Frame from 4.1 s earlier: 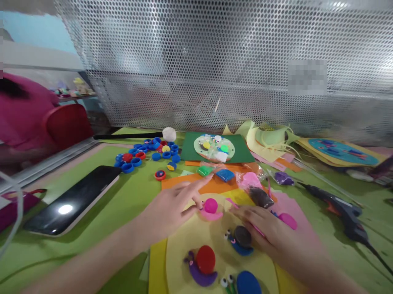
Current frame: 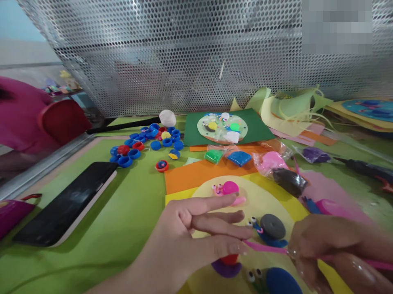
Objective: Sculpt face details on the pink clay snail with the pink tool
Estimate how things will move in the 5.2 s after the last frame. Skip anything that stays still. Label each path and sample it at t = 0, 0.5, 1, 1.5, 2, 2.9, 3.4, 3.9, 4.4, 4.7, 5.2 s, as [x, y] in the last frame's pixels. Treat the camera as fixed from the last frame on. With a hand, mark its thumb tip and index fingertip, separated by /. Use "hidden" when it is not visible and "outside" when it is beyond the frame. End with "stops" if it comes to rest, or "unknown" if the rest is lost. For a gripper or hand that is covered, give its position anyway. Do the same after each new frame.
pink plastic sculpting tool: [316, 257] [319, 256] [318, 249] [314, 243] [300, 240] [295, 238] [294, 238] [292, 237] [291, 236] [291, 229] [272, 189]
left hand: [253, 239]/[243, 199] [254, 244]/[246, 201] [249, 248]/[244, 208] [255, 259]/[242, 215] [264, 269]/[252, 228] [262, 264]/[251, 225] [261, 262]/[252, 226] [261, 262]/[252, 226] [253, 248]/[249, 224] [210, 183]/[209, 176] [202, 210]/[200, 185]

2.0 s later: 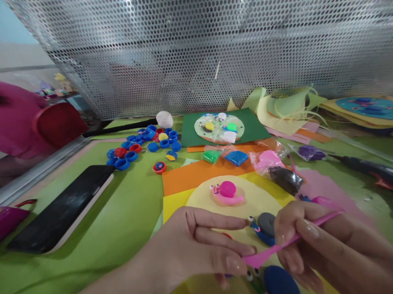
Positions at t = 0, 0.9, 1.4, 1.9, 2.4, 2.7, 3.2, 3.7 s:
pink plastic sculpting tool: [294, 238] [288, 236] [287, 236] [286, 235] [285, 234] [285, 227] [267, 188] [229, 176]
left hand: [258, 268]/[248, 228] [256, 263]/[247, 224] [256, 261]/[247, 226] [255, 261]/[247, 226] [247, 247]/[245, 223] [206, 184]/[206, 177] [200, 210]/[198, 186] [208, 231]/[201, 198]
right hand: [285, 219]/[276, 239] [288, 216]/[283, 243] [289, 217]/[282, 241] [287, 213]/[279, 240] [288, 215]/[280, 245] [285, 208]/[283, 234] [266, 180]/[264, 197] [221, 168]/[233, 188]

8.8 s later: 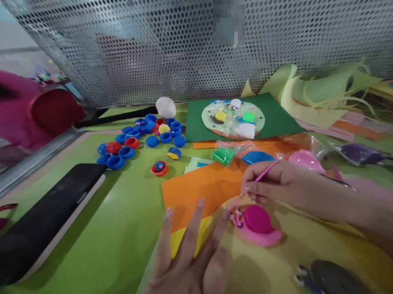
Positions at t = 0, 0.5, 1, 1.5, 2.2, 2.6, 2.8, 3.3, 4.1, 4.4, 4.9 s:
plastic bag of black clay: [335, 180] [335, 180] [335, 180] [335, 180] [335, 180] [335, 180] [335, 180] [335, 180] [335, 180] [335, 180] [331, 191]
left hand: [222, 260]/[215, 258] [220, 270]/[215, 245] [219, 276]/[211, 241] [218, 282]/[207, 259] [220, 285]/[209, 256] [223, 285]/[211, 259] [217, 287]/[206, 258] [229, 273]/[218, 206] [229, 263]/[231, 218] [234, 268]/[239, 218] [225, 259]/[227, 220]
right hand: [242, 189]/[248, 196] [243, 184]/[247, 192] [246, 179]/[263, 196] [248, 185]/[254, 198] [247, 187]/[251, 198] [245, 186]/[249, 197] [247, 182]/[249, 194] unknown

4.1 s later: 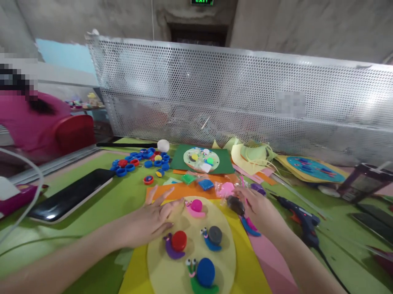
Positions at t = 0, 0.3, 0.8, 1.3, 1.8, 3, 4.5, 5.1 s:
pink plastic sculpting tool: hidden hidden hidden [226, 190] [221, 216] [216, 217] hidden [210, 216]
plastic bag of black clay: [235, 204] [235, 204] [235, 204] [218, 206] [206, 221] [203, 225] [195, 235] [195, 253]
left hand: [172, 222]/[180, 207] [173, 221]/[184, 206] [170, 219]/[178, 208] [177, 221]/[186, 216] [181, 221]/[178, 214] [186, 226]/[188, 201] [190, 244]/[191, 206] [181, 245]/[185, 213]
right hand: [233, 196]/[233, 195] [236, 194]/[237, 192] [237, 196]/[240, 191] [215, 211]/[214, 196] [215, 226]/[202, 213] [214, 232]/[200, 217] [205, 238]/[212, 260] [205, 245]/[194, 233]

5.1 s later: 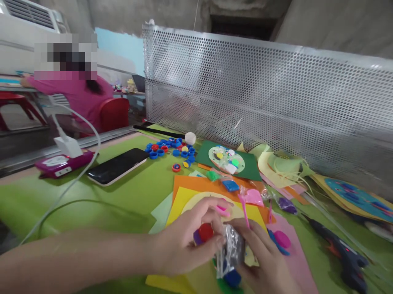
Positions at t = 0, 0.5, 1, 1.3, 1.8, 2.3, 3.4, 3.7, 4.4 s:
pink plastic sculpting tool: [246, 217] [252, 217] [251, 219] [252, 222] [248, 224] [255, 220] [249, 222] [249, 214] [241, 220]
plastic bag of black clay: [230, 248] [237, 238] [240, 239] [240, 241] [240, 249] [242, 242] [240, 247] [242, 234] [233, 241]
left hand: [222, 236]/[228, 208] [215, 226]/[227, 194] [218, 227]/[212, 174] [224, 228]/[199, 170] [226, 240]/[200, 171] [220, 219]/[195, 168] [225, 247]/[217, 180] [219, 234]/[214, 178] [219, 222]/[205, 168]
right hand: [238, 244]/[229, 228] [251, 243]/[237, 224] [253, 243]/[241, 230] [255, 249]/[242, 233] [247, 261]/[237, 242] [250, 255]/[240, 234] [247, 257]/[235, 237] [247, 244]/[236, 226] [237, 253]/[229, 238]

